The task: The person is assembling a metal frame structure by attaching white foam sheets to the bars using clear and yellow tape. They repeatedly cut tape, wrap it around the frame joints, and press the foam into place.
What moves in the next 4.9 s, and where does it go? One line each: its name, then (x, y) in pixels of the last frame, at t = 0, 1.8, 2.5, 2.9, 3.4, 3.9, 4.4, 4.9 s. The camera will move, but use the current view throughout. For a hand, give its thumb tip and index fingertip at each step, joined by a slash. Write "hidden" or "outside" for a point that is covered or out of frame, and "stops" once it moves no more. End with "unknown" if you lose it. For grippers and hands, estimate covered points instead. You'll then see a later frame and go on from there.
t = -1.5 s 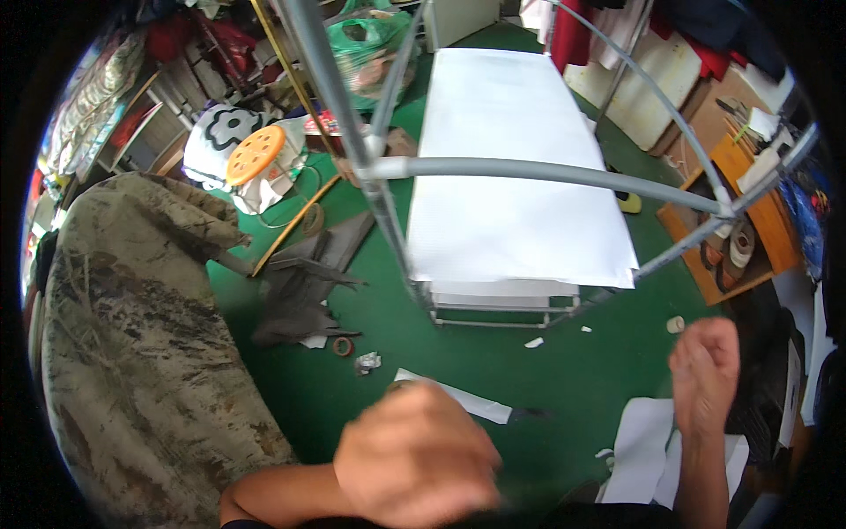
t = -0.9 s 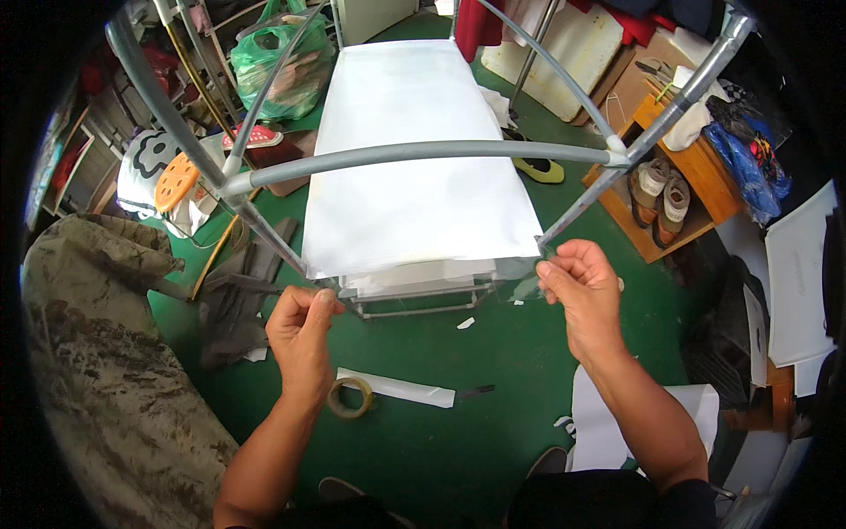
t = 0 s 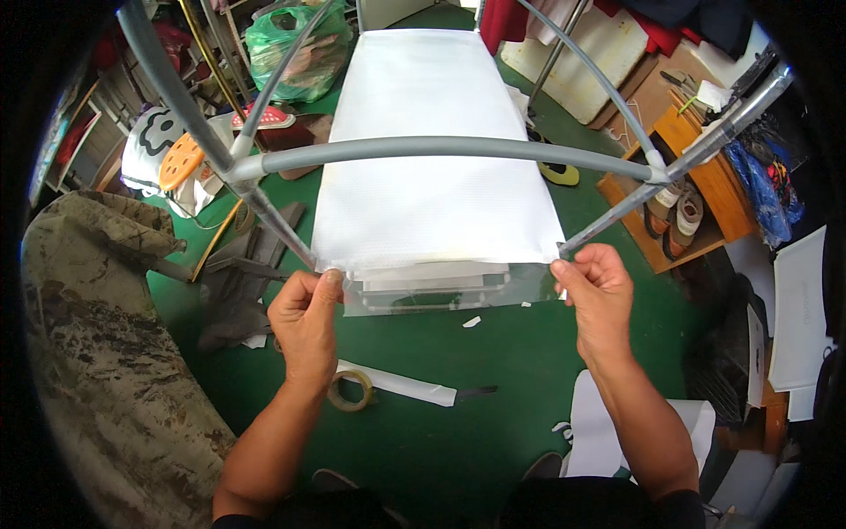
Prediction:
strip of clear tape: (446, 287) (442, 286) (433, 280) (429, 281) (452, 281) (430, 282) stops
right hand: (557, 263)/(575, 258) (552, 258)/(564, 254) (485, 323)/(485, 274) (478, 329)/(488, 267) (364, 332)/(346, 280) (520, 321)/(526, 276) (543, 275)/(540, 280) (530, 253)/(531, 272)

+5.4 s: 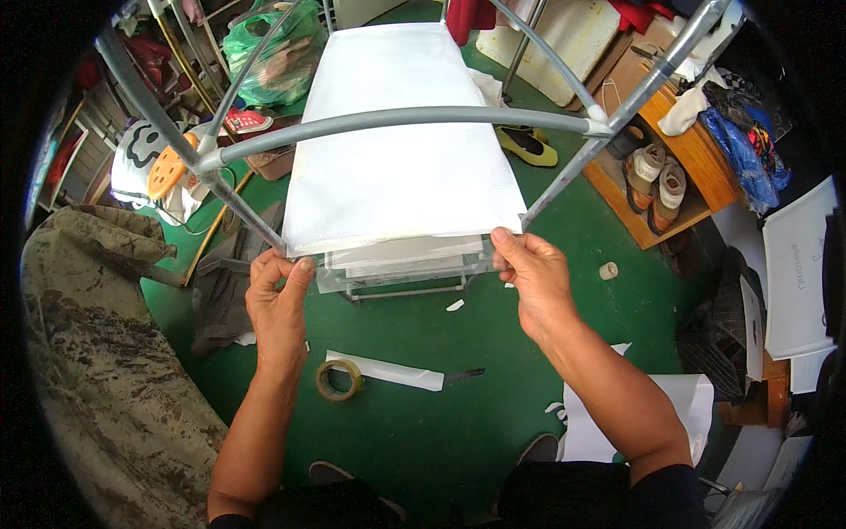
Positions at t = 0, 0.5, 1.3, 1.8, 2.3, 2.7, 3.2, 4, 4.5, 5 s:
strip of clear tape: (406, 259) (405, 260) (409, 258) (415, 256) (419, 258) (422, 259) (420, 260) (423, 255) stops
left hand: (309, 264)/(306, 281) (314, 264)/(310, 280) (318, 260)/(309, 279) (315, 261)/(310, 278) (315, 261)/(310, 278) (313, 266)/(307, 280) (306, 261)/(292, 272) (339, 299)/(340, 277) (342, 242)/(373, 189) (341, 238)/(365, 193)
right hand: (496, 230)/(495, 247) (501, 232)/(501, 253) (502, 234)/(503, 252) (353, 300)/(351, 285) (344, 268)/(339, 267) (345, 268)/(339, 269) (346, 276)/(340, 278) (342, 265)/(337, 262) (340, 263)/(332, 259) (337, 254)/(331, 257)

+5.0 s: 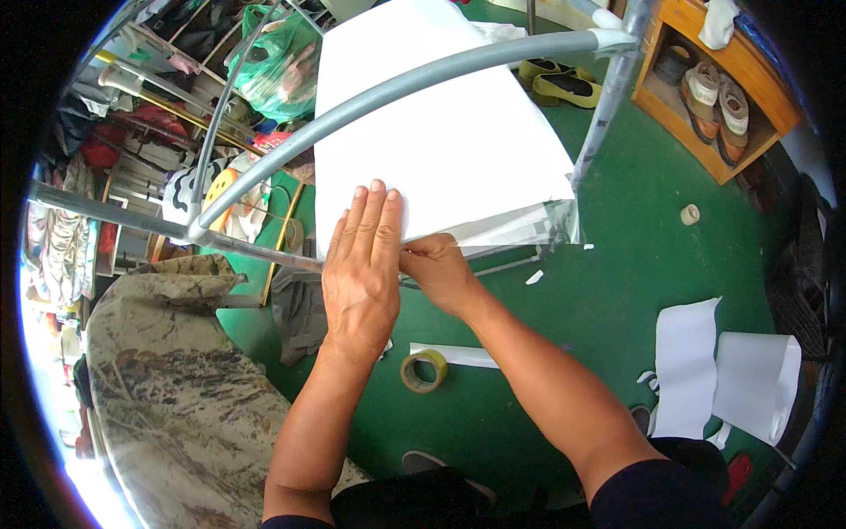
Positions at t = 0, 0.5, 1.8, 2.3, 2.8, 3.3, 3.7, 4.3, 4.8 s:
strip of clear tape: (476, 233) (471, 234) (467, 223) (456, 219) (478, 213) (480, 207) hidden hidden hidden
left hand: (381, 243)/(392, 192) (384, 242)/(393, 193) (381, 238)/(398, 194) (370, 241)/(395, 193) (465, 221)/(480, 146) (458, 205)/(484, 150) (533, 199)/(537, 130) (539, 189)/(553, 131) (548, 177)/(532, 117)
right hand: (389, 255)/(384, 258) (397, 260)/(388, 256) (508, 194)/(496, 206) (503, 196)/(493, 207) (507, 197)/(494, 201) (502, 194)/(492, 196) (505, 196)/(492, 205) (540, 202)/(530, 196) (550, 199)/(535, 200)

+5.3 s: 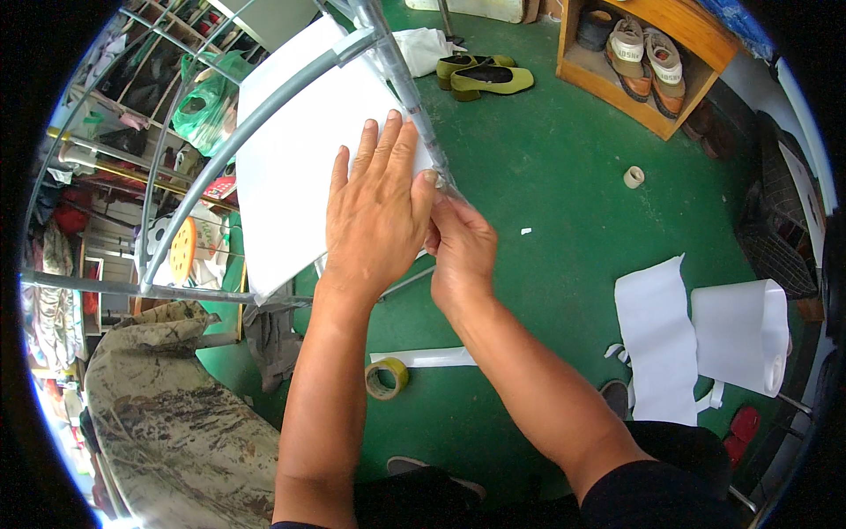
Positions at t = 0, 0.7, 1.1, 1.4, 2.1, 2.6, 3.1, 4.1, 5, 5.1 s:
left hand: (425, 180)/(404, 127) (428, 193)/(417, 140) (396, 209)/(429, 207) (391, 189)/(428, 193) (401, 187)/(431, 204) (400, 188)/(420, 217) (346, 229)/(360, 234) (297, 257)/(309, 263) (284, 269)/(290, 275) (282, 271)/(289, 276)
right hand: (432, 192)/(423, 201) (436, 191)/(426, 203) (437, 188)/(426, 203) (444, 199)/(430, 205) (457, 198)/(438, 205) (434, 175)/(424, 193) (429, 171)/(424, 186) (435, 165)/(431, 169) stops

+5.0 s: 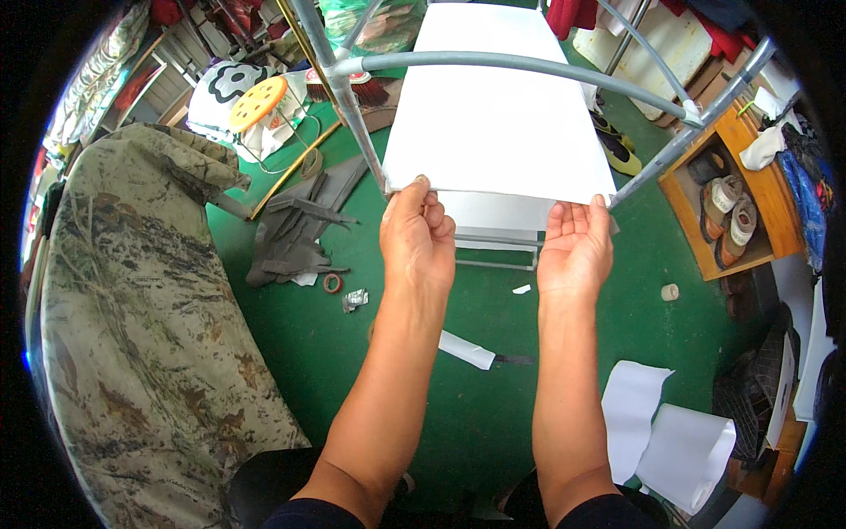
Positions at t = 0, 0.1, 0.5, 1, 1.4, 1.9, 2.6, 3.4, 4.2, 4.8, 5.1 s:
left hand: (418, 178)/(421, 188) (415, 179)/(418, 188) (410, 180)/(413, 184) (408, 182)/(411, 190) (387, 181)/(402, 179) (448, 177)/(460, 177) (392, 175)/(398, 173) (453, 168)/(453, 170) (409, 162)/(407, 163) (465, 171)/(465, 179) (489, 175)/(490, 185)
right hand: (604, 196)/(588, 195) (603, 195)/(588, 196) (602, 194)/(588, 194) (602, 197)/(588, 194) (601, 196)/(585, 192) (603, 198)/(573, 184) (595, 198)/(578, 184) (526, 177)/(516, 173) (566, 177)/(567, 181) (555, 226)/(553, 222) (606, 235)/(600, 232)

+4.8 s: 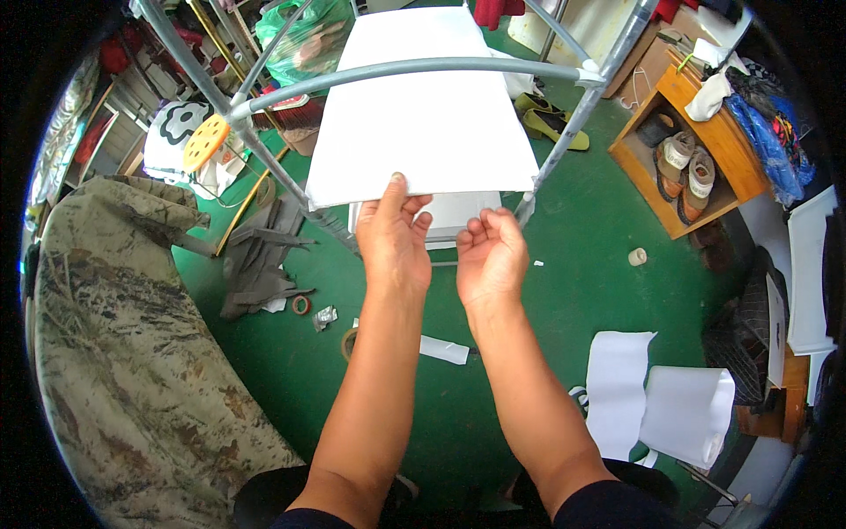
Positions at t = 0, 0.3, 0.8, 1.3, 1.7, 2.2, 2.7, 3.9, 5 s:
metal rack with white foam shelves: (420, 116) (425, 116) (432, 124) (413, 126) (384, 137) (382, 156) (374, 166) (361, 170) (375, 158)
left hand: (396, 175)/(399, 182) (420, 174)/(424, 183) (406, 180)/(414, 180) (287, 172)/(305, 165) (250, 172)/(270, 180) (250, 174)/(269, 181) (275, 251)/(300, 249) (279, 221)/(292, 217) (279, 216)/(292, 213)
right hand: (496, 211)/(494, 208) (553, 211)/(548, 209) (520, 193)/(505, 204) (372, 257)/(358, 248) (429, 152)/(405, 166) (410, 181)/(406, 194) (340, 253)/(343, 264) (365, 335)/(376, 327) (375, 348)/(386, 335)

